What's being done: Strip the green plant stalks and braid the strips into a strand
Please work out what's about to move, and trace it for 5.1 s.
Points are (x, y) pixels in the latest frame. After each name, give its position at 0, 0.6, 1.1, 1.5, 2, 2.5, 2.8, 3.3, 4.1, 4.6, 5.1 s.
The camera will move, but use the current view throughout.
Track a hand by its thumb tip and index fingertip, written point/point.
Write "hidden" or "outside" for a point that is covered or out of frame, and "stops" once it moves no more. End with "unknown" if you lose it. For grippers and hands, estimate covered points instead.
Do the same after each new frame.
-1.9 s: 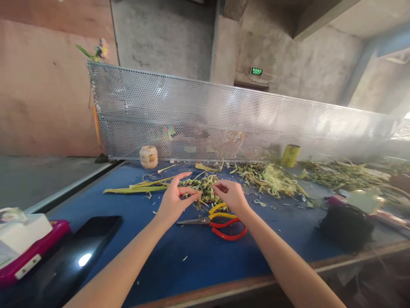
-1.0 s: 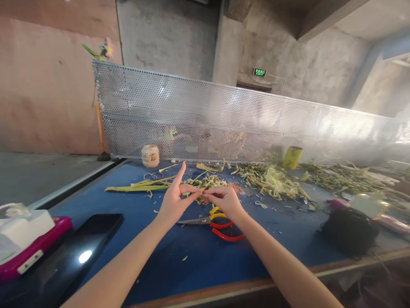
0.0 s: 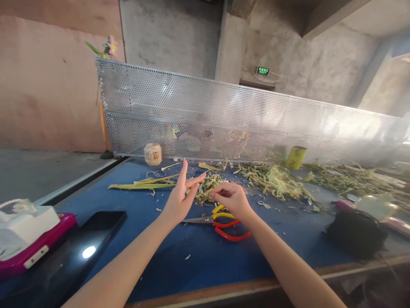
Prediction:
left hand: (200, 184)/(187, 160) (206, 193)/(197, 168) (201, 191)/(199, 170) (198, 185)/(194, 169) (203, 195)/(201, 169) (206, 197)/(200, 165) (209, 200)/(202, 166) (200, 187)/(187, 158) (206, 195)/(197, 165) (207, 199)/(206, 171) (211, 200)/(200, 164)

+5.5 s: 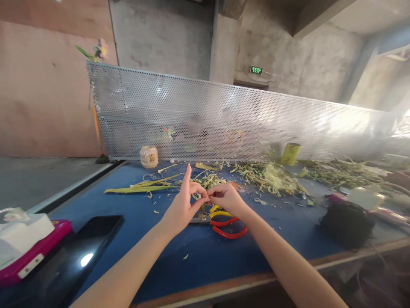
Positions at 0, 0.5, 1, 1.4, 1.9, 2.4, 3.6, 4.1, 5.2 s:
thin braided plant strand: (209, 198) (207, 197) (204, 196) (204, 196) (205, 193) stops
left hand: (208, 197)/(194, 163) (207, 196)/(191, 165) (204, 192)/(178, 165) (206, 193)/(183, 169) (205, 193)/(185, 169) (203, 191)/(183, 167) (202, 194)/(185, 166) (203, 193)/(190, 166) (206, 195)/(199, 177)
right hand: (207, 200)/(205, 201) (204, 199)/(203, 199) (203, 201)/(200, 197) (205, 199)/(204, 201) (208, 191)/(207, 194) (215, 186)/(211, 192) (212, 184)/(206, 187) (210, 187)/(203, 190) (210, 189)/(205, 191)

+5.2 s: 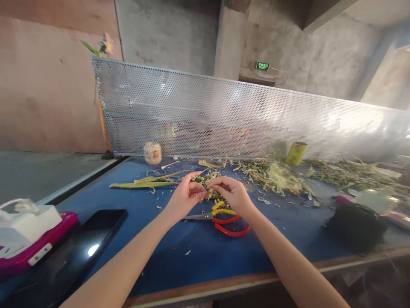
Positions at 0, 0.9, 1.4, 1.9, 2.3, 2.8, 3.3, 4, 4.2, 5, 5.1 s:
thin braided plant strand: (208, 190) (204, 196) (206, 196) (201, 197) (203, 197) (204, 196) (204, 194) (203, 194) (204, 192) (209, 191) (209, 191)
left hand: (208, 192)/(202, 174) (207, 198)/(202, 180) (207, 192)/(198, 179) (205, 193)/(194, 180) (206, 194)/(195, 173) (207, 197)/(193, 170) (207, 196)/(193, 174) (205, 195)/(192, 171) (206, 195)/(193, 168) (206, 195)/(197, 166) (206, 195)/(197, 166)
right hand: (213, 186)/(208, 189) (210, 195)/(204, 197) (210, 197)/(201, 202) (209, 197)/(200, 202) (211, 195)/(202, 200) (211, 194)/(203, 199) (210, 194)/(203, 193) (209, 196)/(201, 194) (209, 194)/(204, 191) (211, 190)/(209, 183) (213, 188)/(209, 180)

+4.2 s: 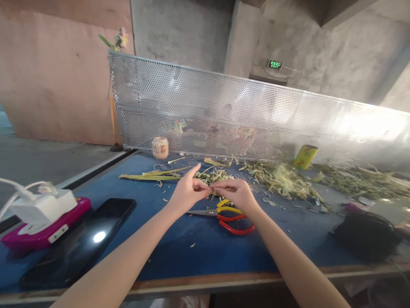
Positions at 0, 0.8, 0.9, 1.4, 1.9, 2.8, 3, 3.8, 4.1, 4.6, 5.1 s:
left hand: (212, 190)/(200, 163) (213, 191)/(205, 162) (213, 191)/(205, 162) (213, 191)/(206, 163) (213, 191)/(206, 163) (211, 188)/(206, 165) (212, 189)/(207, 166) (210, 195)/(211, 172) stops
right hand: (215, 190)/(210, 187) (218, 187)/(216, 180) (220, 184)/(216, 177) (221, 189)/(215, 175) (223, 185)/(218, 171) (219, 193)/(213, 178) (216, 195)/(214, 180) (217, 196)/(215, 197) (219, 191)/(218, 195) (217, 192)/(215, 191) (217, 191)/(213, 191)

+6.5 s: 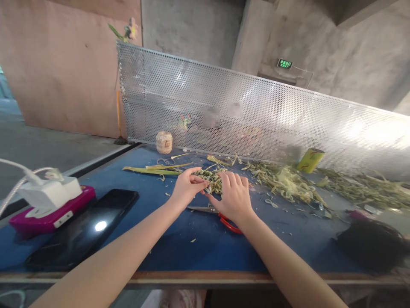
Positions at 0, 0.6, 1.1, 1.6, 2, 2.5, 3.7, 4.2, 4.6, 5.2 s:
thin braided plant strand: (209, 184) (209, 183) (209, 183) (210, 185) (210, 186) (210, 185) (215, 182) (214, 185) (216, 185) (218, 183)
left hand: (210, 183)/(202, 168) (210, 185)/(204, 168) (208, 183)/(203, 167) (209, 184)/(205, 167) (208, 186)/(207, 168) (210, 185)/(208, 167) (215, 182)/(211, 168) (211, 187)/(218, 168) (212, 188)/(224, 166) (216, 185)/(217, 160)
right hand: (209, 193)/(216, 177) (212, 189)/(209, 182) (213, 189)/(209, 179) (213, 192)/(211, 175) (212, 191)/(205, 176) (217, 190)/(209, 183) (221, 183)/(216, 187) (220, 187)/(213, 190) (219, 188)/(214, 190) (226, 183)/(221, 183)

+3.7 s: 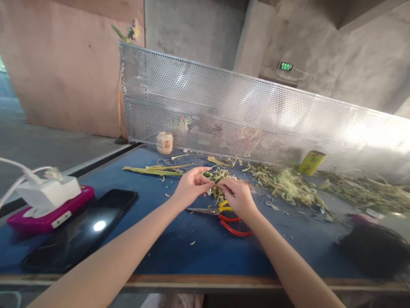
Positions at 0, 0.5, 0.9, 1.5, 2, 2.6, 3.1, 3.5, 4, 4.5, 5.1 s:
left hand: (215, 184)/(212, 169) (211, 189)/(218, 170) (212, 189)/(225, 168) (216, 187)/(218, 161) (222, 192)/(216, 165) (219, 187)/(211, 164) (218, 190)/(210, 168) (218, 191)/(210, 170) (218, 191)/(209, 171) stops
right hand: (222, 185)/(216, 189) (220, 188)/(213, 191) (219, 189)/(215, 192) (226, 184)/(221, 185) (224, 188)/(219, 189) (225, 187)/(219, 182) (223, 190)/(214, 184) (222, 191)/(213, 187) (224, 192)/(212, 186) (221, 194)/(211, 187) (222, 198)/(214, 193)

